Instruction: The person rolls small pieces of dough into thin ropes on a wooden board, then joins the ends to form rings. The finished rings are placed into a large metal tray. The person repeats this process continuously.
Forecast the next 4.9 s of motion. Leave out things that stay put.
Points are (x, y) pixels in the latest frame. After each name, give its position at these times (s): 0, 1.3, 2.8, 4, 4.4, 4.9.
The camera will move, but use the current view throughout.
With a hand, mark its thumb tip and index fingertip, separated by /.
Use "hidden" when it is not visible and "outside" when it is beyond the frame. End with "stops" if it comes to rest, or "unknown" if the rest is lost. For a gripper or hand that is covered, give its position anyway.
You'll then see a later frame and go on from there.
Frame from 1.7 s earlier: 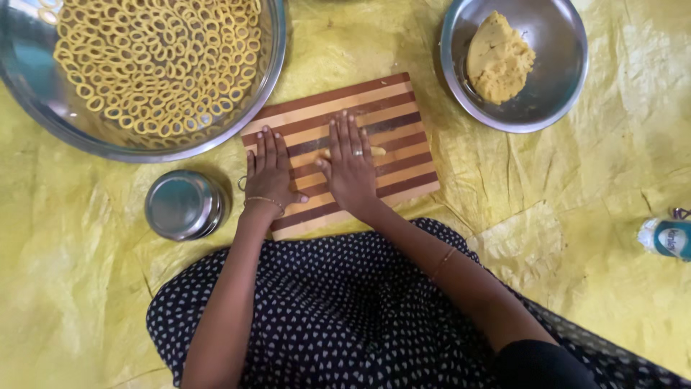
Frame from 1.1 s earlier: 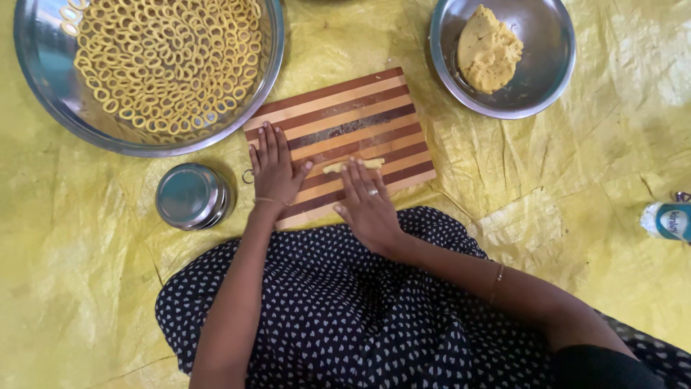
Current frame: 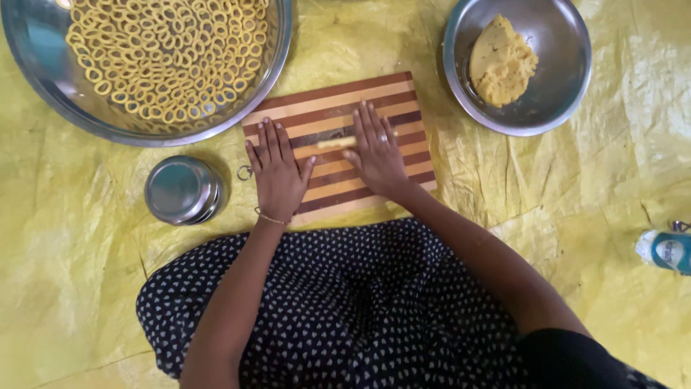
thin yellow dough rope: (356, 140) (347, 124) (347, 137) (343, 132) (360, 174) (360, 168)
left hand: (314, 157)/(276, 125) (305, 148)/(281, 121) (299, 152)/(265, 120) (301, 152)/(274, 123) stops
right hand: (344, 150)/(358, 111) (293, 108)/(313, 71) (277, 126)/(292, 86) (347, 51)/(371, 19) (363, 154)/(379, 115) (357, 138)/(374, 101)

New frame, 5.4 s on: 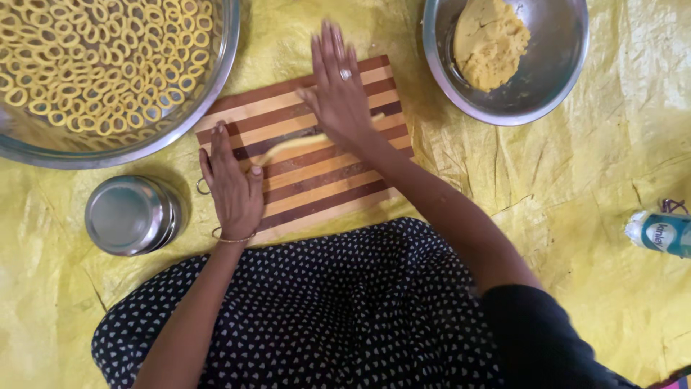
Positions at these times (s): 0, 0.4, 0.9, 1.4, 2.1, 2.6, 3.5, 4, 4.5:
thin yellow dough rope: (320, 138) (336, 190) (317, 131) (337, 160) (323, 153) (319, 170) (317, 141) (325, 197) (310, 138)
left hand: (258, 161)/(222, 128) (260, 162)/(224, 127) (259, 162)/(226, 127) (260, 164)/(226, 130) (80, 113)/(84, 93) (72, 107)/(81, 93) (80, 106)/(86, 93) (79, 112)/(86, 98) (74, 105)/(83, 95)
right hand: (293, 81)/(315, 27) (333, 192)/(343, 142) (250, 72)/(273, 22) (277, 163)/(289, 112) (246, 137)/(266, 94) (249, 178)/(261, 133) (216, 142)/(230, 105) (279, 218)/(300, 175) (249, 87)/(274, 49)

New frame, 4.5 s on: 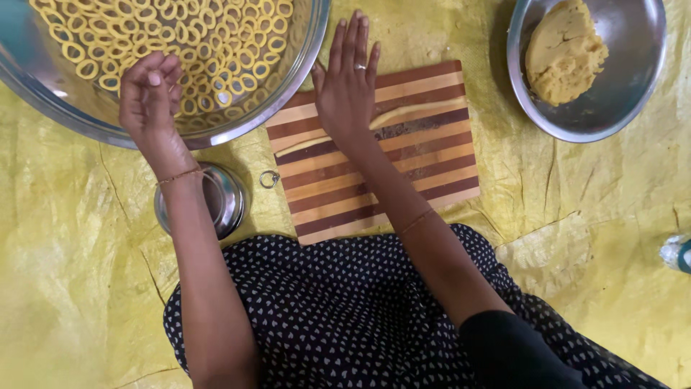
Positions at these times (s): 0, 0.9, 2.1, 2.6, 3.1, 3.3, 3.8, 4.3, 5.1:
thin yellow dough rope: (370, 123) (379, 161) (377, 149) (382, 188) (386, 179) (372, 148) (379, 180) (376, 180) (388, 197)
right hand: (315, 63)/(346, 25) (364, 126)/(394, 87) (373, 76)/(395, 30) (393, 165)/(405, 118) (410, 147)/(422, 102) (383, 66)/(401, 16) (415, 166)/(425, 120) (368, 160)/(378, 112) (403, 204)/(404, 156)

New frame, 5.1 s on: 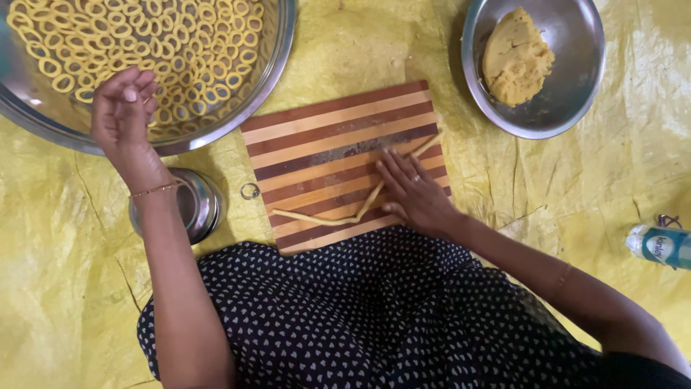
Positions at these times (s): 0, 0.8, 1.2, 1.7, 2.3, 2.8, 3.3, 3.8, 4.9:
thin yellow dough rope: (367, 202) (333, 165) (360, 197) (363, 200) (368, 216) (429, 248) (429, 260) (449, 250) (420, 158)
left hand: (130, 86)/(131, 72) (125, 81)/(128, 67) (129, 84)/(128, 68) (145, 89)/(145, 74) (310, 191)/(310, 178) (379, 299)/(376, 266) (410, 320)/(402, 305) outside (417, 177)/(407, 143)
right hand: (381, 207)/(380, 162) (276, 141)/(286, 93) (363, 216)/(362, 170) (285, 211)/(285, 199) (335, 179)/(332, 175) (424, 217)/(415, 208) (490, 221)/(484, 216) (526, 210)/(521, 204) (464, 140)/(456, 113)

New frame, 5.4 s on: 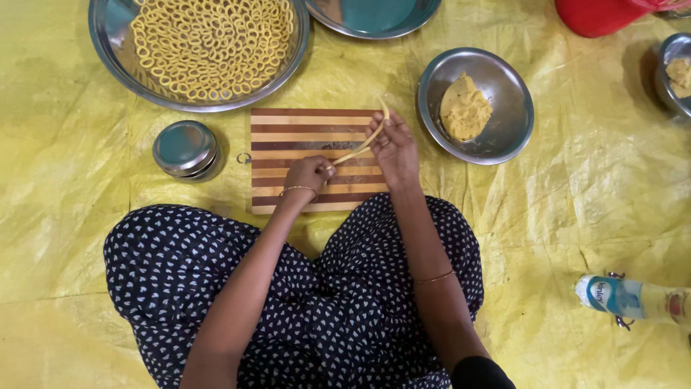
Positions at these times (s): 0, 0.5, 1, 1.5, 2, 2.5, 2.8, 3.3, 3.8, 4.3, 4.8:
thin yellow dough rope: (351, 156) (350, 152) (349, 154) (390, 130) (389, 129) (387, 127) (389, 128) (360, 154) stops
folded yellow dough rope piece: hidden hidden hidden (295, 140) (272, 173) (269, 166) (269, 165) (268, 162) (269, 157) stops
left hand: (334, 170)/(334, 170) (340, 168)/(315, 154) (330, 171)/(323, 159) (288, 140)/(288, 138) (262, 159)/(261, 161) (259, 130)/(257, 132) (265, 137)/(253, 130) (272, 149)/(258, 144) (261, 146)/(259, 133) (262, 151)/(270, 132) (263, 147)/(265, 131)
right hand: (385, 123)/(385, 112) (399, 118)/(398, 107) (398, 121)/(396, 110) (399, 124)/(397, 113) (398, 122)/(395, 112) (395, 122)/(393, 112) (394, 124)/(390, 111) (374, 160)/(383, 152) (366, 167)/(378, 167) stops

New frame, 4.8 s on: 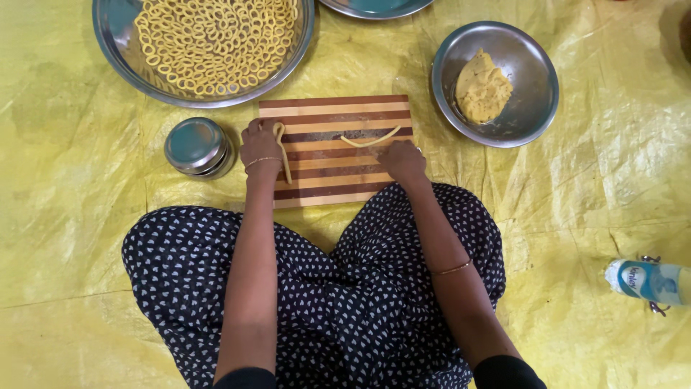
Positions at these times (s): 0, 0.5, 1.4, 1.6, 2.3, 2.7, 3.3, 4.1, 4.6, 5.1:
thin yellow dough rope: (370, 143) (370, 143) (370, 143) (370, 143) (369, 144) (367, 141) (367, 146) (341, 147) (345, 159) (349, 161)
left hand: (272, 139)/(273, 122) (274, 149)/(251, 141) (271, 147)/(256, 143) (277, 142)/(263, 129) (283, 128)/(280, 121) (282, 130)/(280, 122) (281, 131)/(280, 123) (332, 167)/(334, 168) (313, 154)/(320, 154) (314, 154)/(319, 157)
right hand: (374, 153)/(391, 154) (370, 167)/(394, 149) (387, 151)/(394, 147) (403, 138)/(396, 135) (399, 118)/(395, 104) (401, 115)/(398, 97) (395, 139)/(388, 132) (366, 136)/(365, 127) (376, 150)/(371, 147) (387, 149)/(383, 150)

